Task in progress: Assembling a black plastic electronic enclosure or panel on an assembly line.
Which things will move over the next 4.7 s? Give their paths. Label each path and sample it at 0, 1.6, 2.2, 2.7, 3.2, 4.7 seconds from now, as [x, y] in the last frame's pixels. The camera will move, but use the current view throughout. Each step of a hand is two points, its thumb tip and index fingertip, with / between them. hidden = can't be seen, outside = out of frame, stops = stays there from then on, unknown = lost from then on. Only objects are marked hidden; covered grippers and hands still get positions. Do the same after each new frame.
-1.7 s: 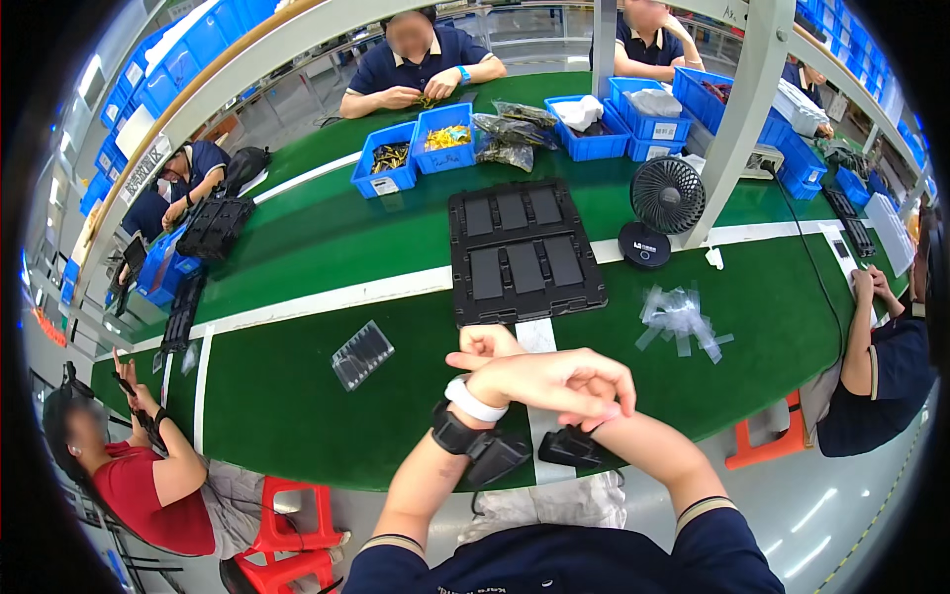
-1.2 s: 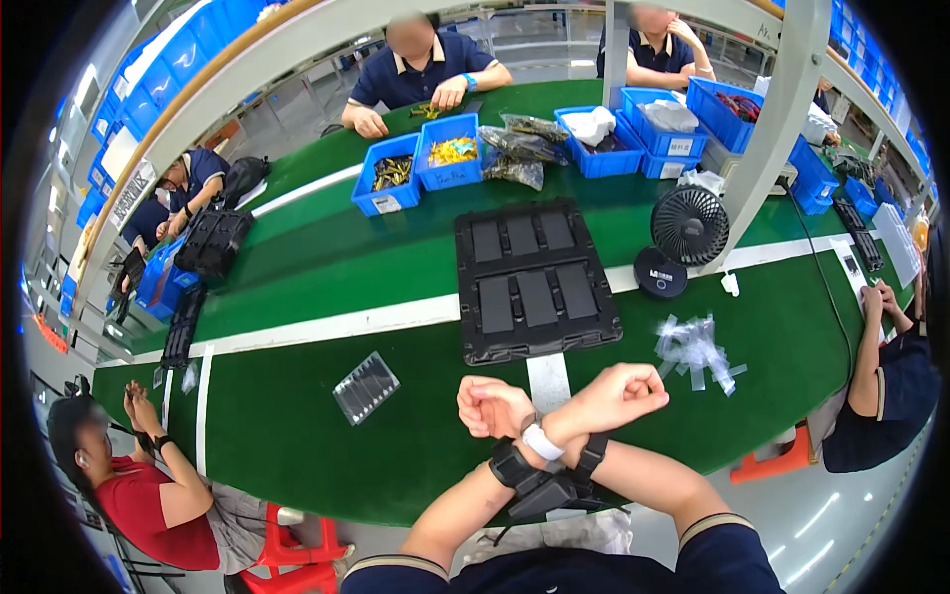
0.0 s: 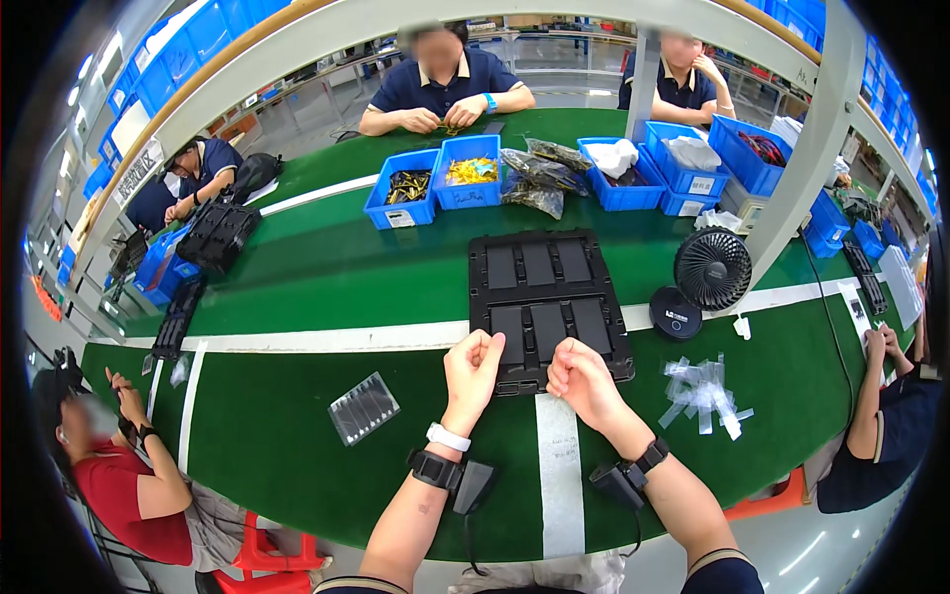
left hand: [498, 331]/[486, 359] [519, 347]/[505, 365] [521, 348]/[508, 367] unknown
right hand: [562, 352]/[562, 360] [519, 405]/[527, 402] [520, 408]/[528, 404] [519, 407]/[528, 402] [519, 409]/[528, 404] [517, 415]/[527, 410]

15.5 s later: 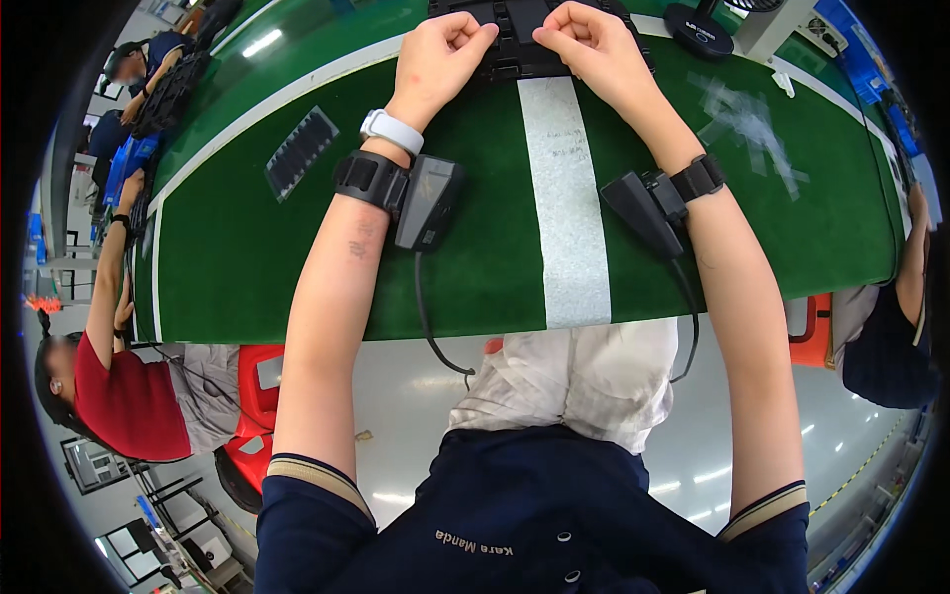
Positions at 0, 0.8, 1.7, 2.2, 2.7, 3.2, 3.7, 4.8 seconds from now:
right hand: [535, 37]/[549, 44] [537, 45]/[549, 50] [535, 56]/[548, 58] [534, 59]/[547, 60] [533, 61]/[545, 62] [529, 65]/[542, 66] [531, 68]/[542, 67] [530, 73]/[518, 45]

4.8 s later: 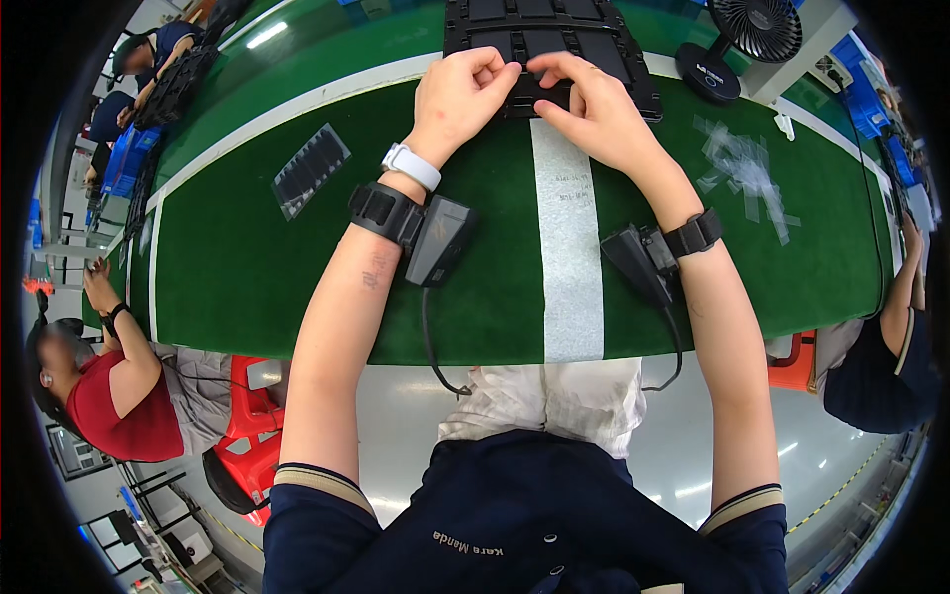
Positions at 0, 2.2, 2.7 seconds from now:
right hand: [542, 108]/[532, 78] [539, 113]/[530, 98] [539, 112]/[528, 86]

